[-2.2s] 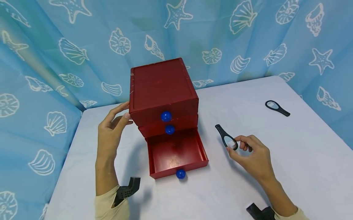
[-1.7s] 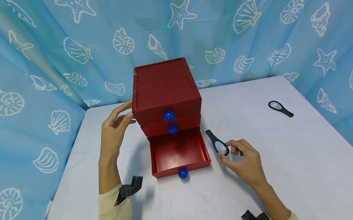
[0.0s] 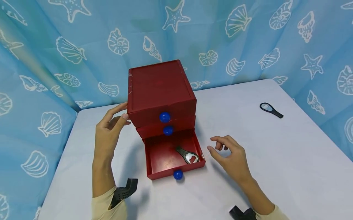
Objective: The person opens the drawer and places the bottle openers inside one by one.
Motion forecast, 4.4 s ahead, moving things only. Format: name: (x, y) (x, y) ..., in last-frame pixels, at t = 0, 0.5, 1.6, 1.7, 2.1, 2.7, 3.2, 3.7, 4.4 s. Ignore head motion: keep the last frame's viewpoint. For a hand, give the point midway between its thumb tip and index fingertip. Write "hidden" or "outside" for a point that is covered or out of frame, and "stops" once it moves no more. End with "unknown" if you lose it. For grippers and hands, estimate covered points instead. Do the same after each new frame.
black bottle opener with oval head: (271, 110) (271, 110) (273, 111) (274, 111) (276, 113) (268, 113) (260, 116) (248, 120) (234, 128)
right hand: (212, 143) (250, 123) (279, 116) (279, 118) (281, 119) (274, 121) (267, 124) (256, 128) (243, 135)

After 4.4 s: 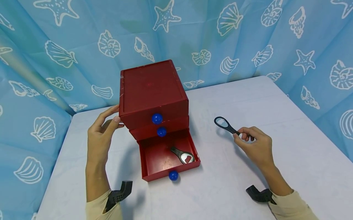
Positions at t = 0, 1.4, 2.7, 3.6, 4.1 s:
black bottle opener with oval head: (227, 126) (202, 139) (182, 146) (178, 144) (178, 144)
right hand: (237, 134) (213, 146) (196, 152) (200, 156) (199, 154)

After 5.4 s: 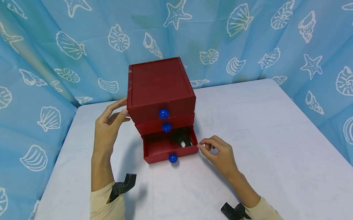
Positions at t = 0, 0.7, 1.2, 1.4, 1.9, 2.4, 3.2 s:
red drawer with blue knob: (170, 145) (169, 142) (169, 140) (168, 139) (168, 138) stops
right hand: (201, 145) (199, 139) (197, 136) (197, 134) (197, 133) (197, 132) (196, 130)

